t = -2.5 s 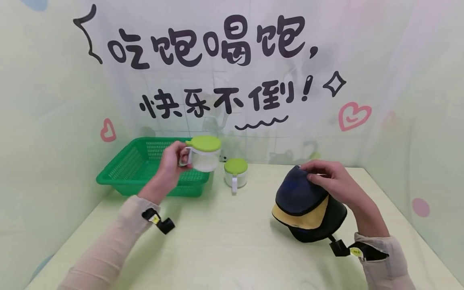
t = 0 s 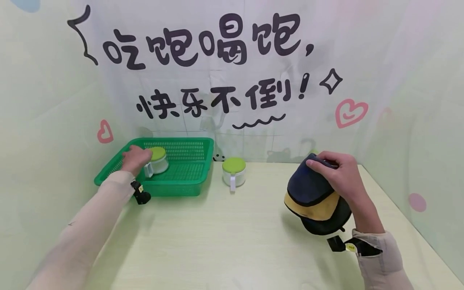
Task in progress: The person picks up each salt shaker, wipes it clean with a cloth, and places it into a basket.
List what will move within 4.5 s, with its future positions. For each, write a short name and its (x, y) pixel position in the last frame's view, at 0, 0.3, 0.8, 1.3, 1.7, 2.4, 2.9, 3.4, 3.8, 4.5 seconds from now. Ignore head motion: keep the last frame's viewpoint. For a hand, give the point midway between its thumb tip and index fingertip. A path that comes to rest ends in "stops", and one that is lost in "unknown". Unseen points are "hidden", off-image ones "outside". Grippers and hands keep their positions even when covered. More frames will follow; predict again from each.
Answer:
salt shaker with green lid: (233, 172) (233, 172) (233, 172) (233, 172) (233, 172) (233, 174) (231, 174) (246, 164) (254, 162) (259, 167)
navy and yellow cloth: (316, 197) (316, 198) (315, 194) (315, 194) (315, 194) (314, 195) (313, 196) (310, 194) (302, 201) (289, 214)
right hand: (303, 164) (303, 165) (306, 162) (306, 162) (305, 162) (303, 163) (302, 164) (298, 162) (285, 169) (261, 183)

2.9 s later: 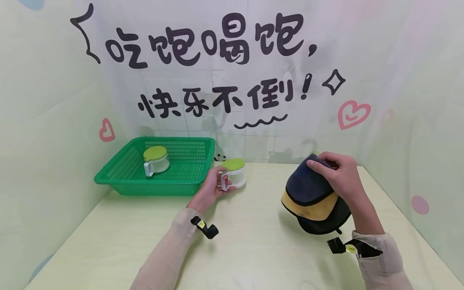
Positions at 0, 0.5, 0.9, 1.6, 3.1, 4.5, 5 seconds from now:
salt shaker with green lid: (233, 174) (247, 168) (259, 167) (267, 169) (263, 167) (260, 168) (258, 168)
navy and yellow cloth: (315, 197) (312, 195) (304, 202) (290, 215) (286, 220) (289, 219) (288, 215)
left hand: (222, 172) (232, 165) (240, 169) (249, 173) (244, 172) stops
right hand: (305, 165) (300, 163) (287, 169) (263, 184) (257, 192) (261, 189) (263, 184)

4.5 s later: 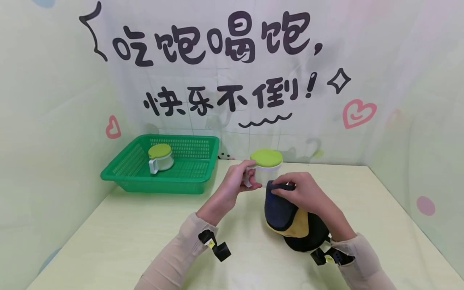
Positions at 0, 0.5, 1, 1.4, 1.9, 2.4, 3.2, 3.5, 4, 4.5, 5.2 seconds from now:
navy and yellow cloth: (294, 218) (293, 215) (295, 216) (299, 217) (301, 216) (301, 215) (303, 219) (303, 214) stops
right hand: (266, 188) (268, 183) (268, 186) (271, 187) (273, 184) (274, 184) (274, 189) (276, 182) (276, 188) (278, 180) (278, 184)

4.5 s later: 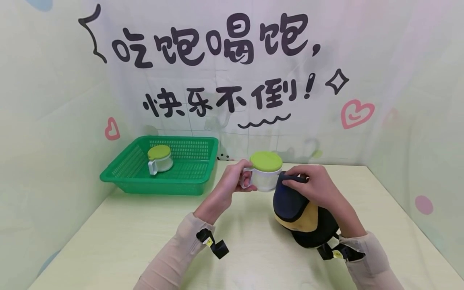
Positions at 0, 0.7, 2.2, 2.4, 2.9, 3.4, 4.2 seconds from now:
salt shaker with green lid: (265, 171) (266, 171) (270, 174) (270, 176) (273, 178) (273, 180) (274, 183)
right hand: (277, 181) (277, 184) (280, 183) (283, 179) (284, 178) (285, 175) (281, 178)

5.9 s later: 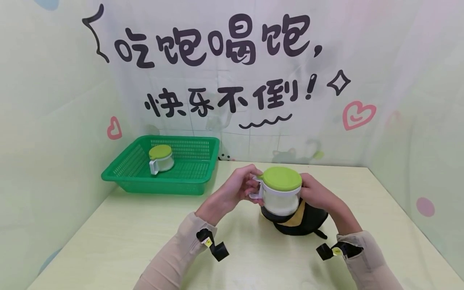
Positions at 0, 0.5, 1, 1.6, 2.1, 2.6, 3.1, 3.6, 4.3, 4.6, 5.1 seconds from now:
salt shaker with green lid: (281, 191) (284, 199) (287, 202) (283, 196) (270, 183) (266, 176) (266, 172) (265, 166) (258, 163) (241, 163) (199, 152)
navy and yellow cloth: (297, 217) (300, 223) (302, 226) (305, 220) (302, 212) (308, 214) (305, 218) (282, 220) (303, 208) (308, 202) (313, 197)
left hand: (249, 179) (253, 184) (254, 186) (253, 183) (238, 173) (235, 168) (239, 170) (244, 171) (232, 164) (212, 162) (180, 148)
right hand: (280, 188) (274, 186) (275, 188) (281, 185) (283, 179) (287, 180) (282, 183) (263, 185) (284, 173) (294, 167) (302, 163)

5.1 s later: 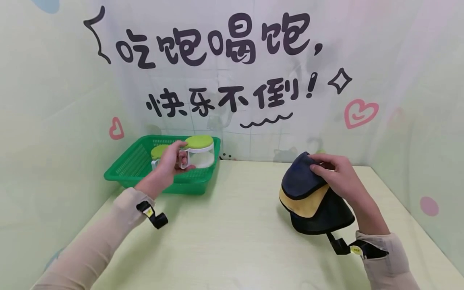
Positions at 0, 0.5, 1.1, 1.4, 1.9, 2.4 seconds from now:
salt shaker with green lid: (200, 151) (189, 154) (190, 157) stops
navy and yellow cloth: (313, 196) (312, 196) (313, 195) (309, 193) (317, 203) (320, 208)
left hand: (181, 148) (178, 145) (180, 152) (181, 157) (180, 161) (179, 164)
right hand: (302, 162) (303, 161) (304, 161) (304, 160) (322, 173) (335, 185)

